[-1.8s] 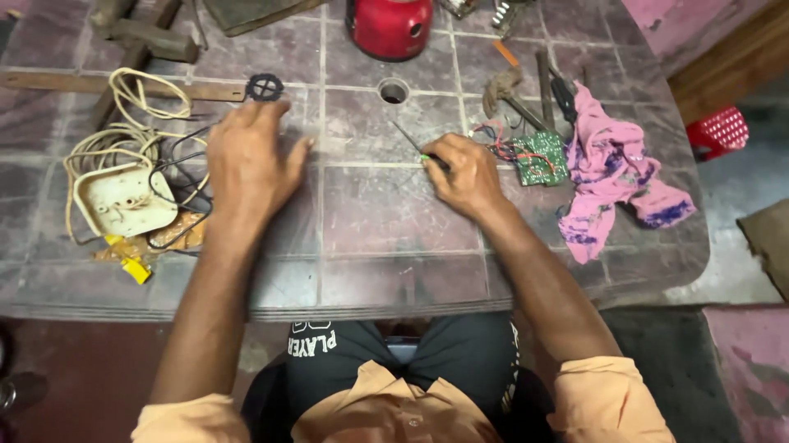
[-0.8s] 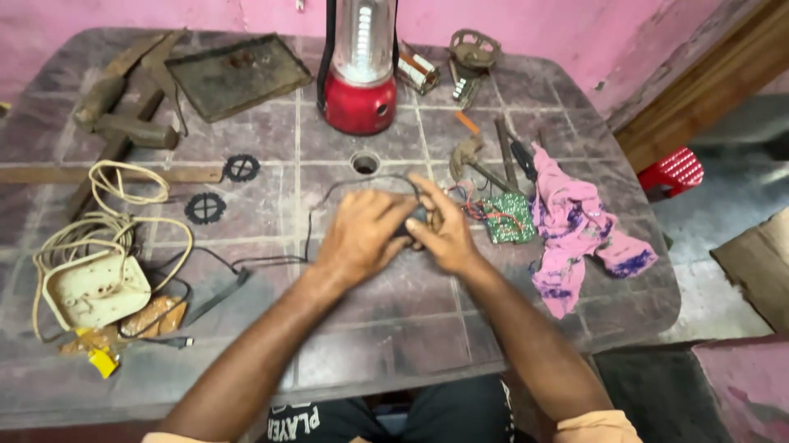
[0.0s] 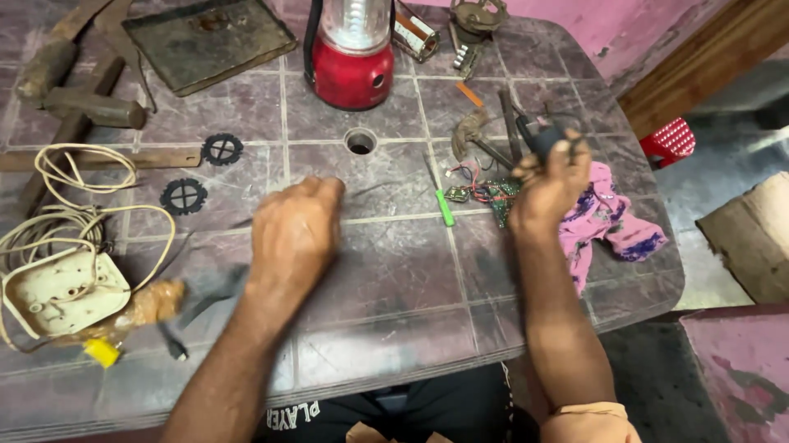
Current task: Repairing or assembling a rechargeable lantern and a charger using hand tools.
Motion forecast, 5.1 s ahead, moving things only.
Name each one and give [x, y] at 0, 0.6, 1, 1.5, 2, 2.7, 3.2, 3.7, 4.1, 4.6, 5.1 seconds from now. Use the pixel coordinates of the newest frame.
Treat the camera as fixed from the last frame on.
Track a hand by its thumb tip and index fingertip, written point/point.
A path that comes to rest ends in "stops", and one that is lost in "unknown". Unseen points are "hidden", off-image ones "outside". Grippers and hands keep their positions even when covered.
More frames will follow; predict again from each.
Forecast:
black charger with cable: [551, 143] [425, 219] [461, 204] [589, 165] [518, 177] [396, 200] [389, 200] [385, 193] [390, 190] [380, 198] [371, 203]
left hand: [333, 196]/[332, 192] [345, 196]/[352, 183] [349, 192]/[352, 173] [233, 139]/[231, 120] [176, 131]/[251, 142] [306, 164]/[327, 152] [330, 179]/[335, 148] [317, 189]/[317, 142] [276, 175]/[256, 140] [381, 222]/[369, 183] [374, 230]/[360, 177]
right hand: [564, 141]/[567, 132] [410, 223]/[414, 209] [477, 167]/[466, 171] [622, 144]/[597, 155] [556, 140]/[531, 154] [401, 227]/[401, 181] [402, 214]/[405, 189] [392, 217]/[396, 178] [390, 216]/[385, 188] [391, 192]/[396, 175] [397, 201]/[389, 179]

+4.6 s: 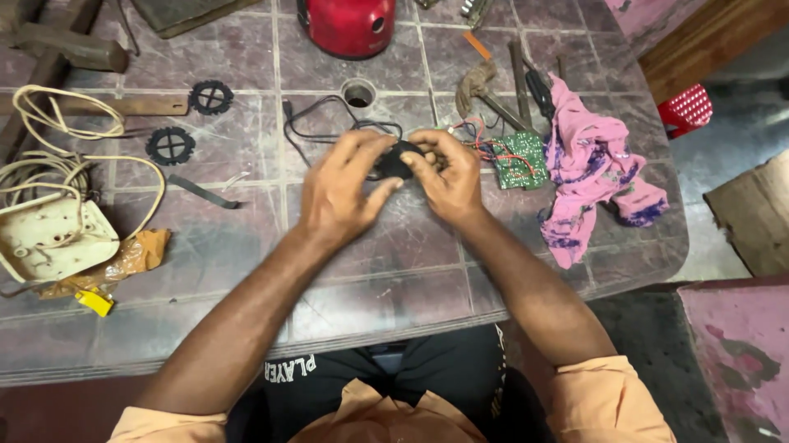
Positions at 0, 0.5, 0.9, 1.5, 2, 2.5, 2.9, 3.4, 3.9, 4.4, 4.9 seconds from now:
green-handled screwdriver: [435, 121] [435, 121] [435, 121] [435, 121] [435, 121] [435, 121] [435, 121] [435, 121] [435, 121] [435, 121] [433, 142]
black charger with cable: [397, 160] [388, 165] [390, 170] [387, 172] [386, 173] [392, 162] [393, 156] [392, 159] [381, 161] [364, 152] [354, 148]
left hand: [397, 184]/[388, 142] [391, 192]/[380, 135] [390, 188]/[386, 149] [386, 187]/[385, 158] [386, 186]/[382, 158] [395, 181]/[382, 136] [388, 178]/[375, 139] [387, 179]/[379, 132] [387, 178]/[369, 148] [370, 165]/[361, 133] [365, 155]/[354, 119]
right hand: [406, 156]/[412, 140] [412, 166]/[405, 143] [414, 175]/[407, 152] [407, 179]/[406, 154] [407, 180]/[406, 157] [408, 178]/[415, 128] [406, 175]/[419, 125] [413, 175]/[411, 138] [404, 179]/[409, 132] [529, 102]/[532, 100] [435, 152]/[442, 136]

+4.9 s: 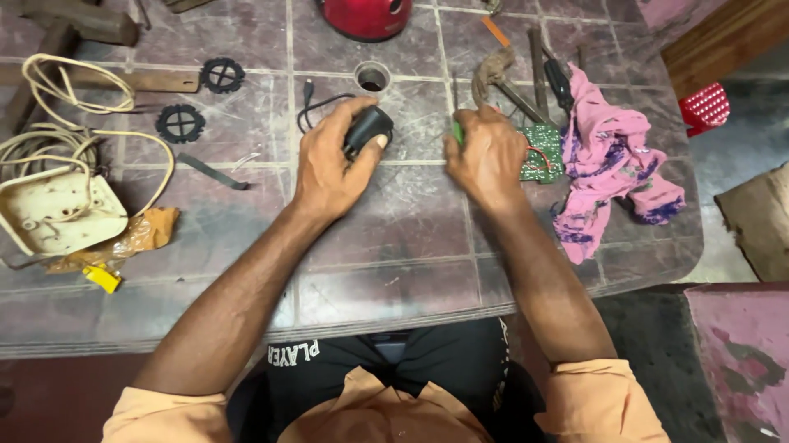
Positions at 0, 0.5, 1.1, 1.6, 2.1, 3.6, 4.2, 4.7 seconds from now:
green-handled screwdriver: [457, 126] [457, 111] [412, 160] [405, 156] [417, 174] [471, 170] stops
black charger with cable: [367, 129] [352, 125] [356, 127] [361, 132] [377, 146] [382, 155] [373, 153] [385, 156]
rusty claw hammer: [503, 84] [503, 84] [503, 84] [503, 84] [503, 84] [499, 80] [548, 42] [567, 65]
left hand: [378, 138]/[368, 98] [367, 129]/[367, 108] [370, 127]/[371, 127] [378, 140]/[357, 129] [397, 161]/[360, 144] [384, 177]/[373, 130] [375, 171]/[364, 134] [387, 180]/[377, 132]
right hand: [449, 137]/[457, 120] [487, 133]/[473, 110] [421, 160]/[412, 145] [425, 167]/[413, 151] [430, 196]/[419, 175] [507, 93]/[518, 82] [565, 56]/[569, 42] [567, 90]/[574, 45]

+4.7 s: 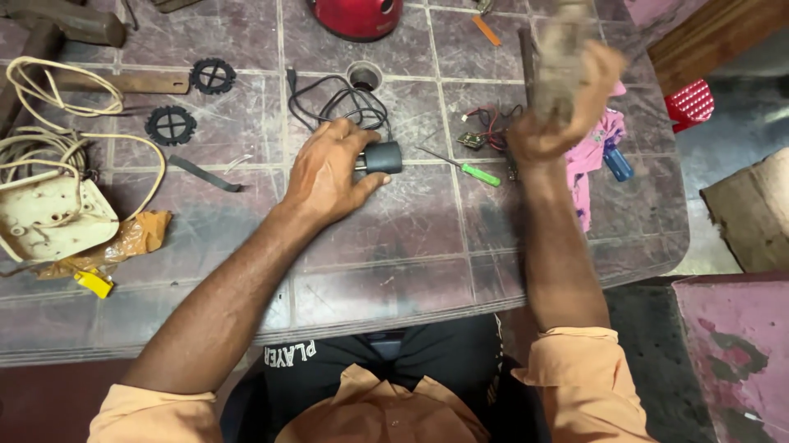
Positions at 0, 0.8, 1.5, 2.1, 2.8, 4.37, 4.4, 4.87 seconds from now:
black charger with cable: [382, 158] [384, 151] [392, 165] stops
rusty claw hammer: [558, 68] [676, 102] [455, 151] [460, 152] [454, 146] [464, 125] stops
wooden-handled club hammer: [68, 22] [68, 22] [68, 22] [68, 22] [68, 22] hidden hidden outside
left hand: [385, 181]/[374, 134] [386, 164]/[380, 142] [396, 177]/[384, 149] [392, 187]/[385, 153] [393, 190]/[385, 158] unknown
right hand: [559, 92]/[565, 49] [607, 142]/[602, 98] [460, 168]/[459, 146] [466, 172]/[456, 153] [459, 167]/[453, 153] [499, 122]/[507, 107] [498, 123]/[505, 107] [488, 130]/[497, 112]

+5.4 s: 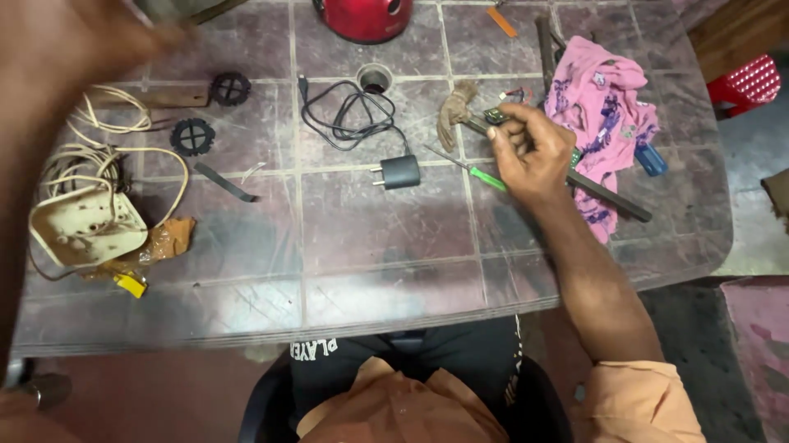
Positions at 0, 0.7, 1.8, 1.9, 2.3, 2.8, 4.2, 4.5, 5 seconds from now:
black charger with cable: [399, 172] [399, 172] [386, 136] [384, 144] [383, 147] [380, 150] [383, 153] [386, 153] [371, 132]
rusty claw hammer: [473, 123] [474, 118] [474, 118] [473, 114] [475, 115] [480, 103] [451, 119] [450, 118] [476, 101]
wooden-handled club hammer: [206, 69] [416, 215] [382, 193] stops
left hand: [196, 50]/[154, 31] [427, 234]/[413, 149] [375, 164]/[380, 114] [373, 170]/[381, 121] [385, 169]/[384, 128] [382, 175]/[377, 131] [386, 177]/[379, 133] [388, 178]/[381, 134] [366, 139]/[363, 128]
right hand: [496, 126]/[503, 109] [479, 154]/[486, 126] [493, 142]/[508, 116] [520, 155]/[534, 128] [505, 156]/[520, 120] [506, 123]/[515, 111] [490, 140]/[471, 125] [488, 139]/[472, 121] [492, 125]/[497, 108]

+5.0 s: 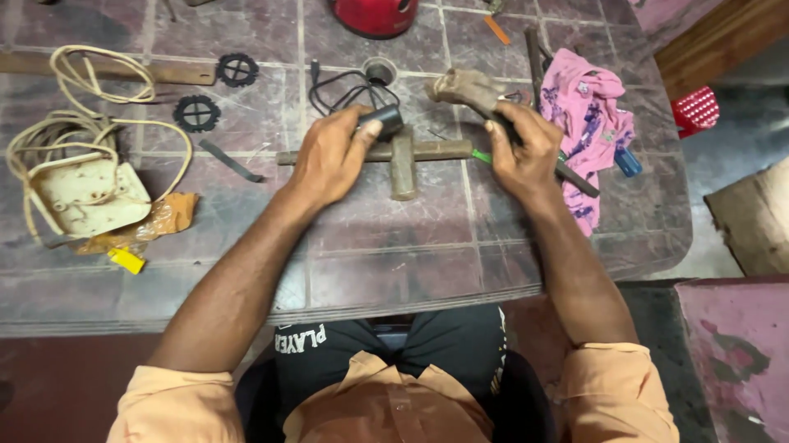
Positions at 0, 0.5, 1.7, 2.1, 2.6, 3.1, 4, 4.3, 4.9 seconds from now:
black charger with cable: [382, 121] [395, 133] [386, 133] [390, 132] [402, 138] [403, 143] [399, 147] [406, 156] [408, 150]
rusty claw hammer: [481, 98] [478, 105] [483, 96] [462, 120] [463, 101] stops
left hand: [378, 126]/[374, 117] [392, 153]/[392, 110] [387, 155]/[388, 112] [394, 152]/[385, 109] [396, 160]/[404, 119] [396, 164]/[408, 125] [390, 134]/[380, 155] [395, 135]/[388, 166] [408, 148]/[396, 155]
right hand: [493, 122]/[499, 106] [495, 126]/[499, 110] [499, 114]/[504, 99] [482, 132]/[484, 123] [422, 141]/[415, 109] [423, 148]/[414, 126] [407, 163]/[415, 131] [400, 180]/[420, 139] [401, 171]/[435, 148]

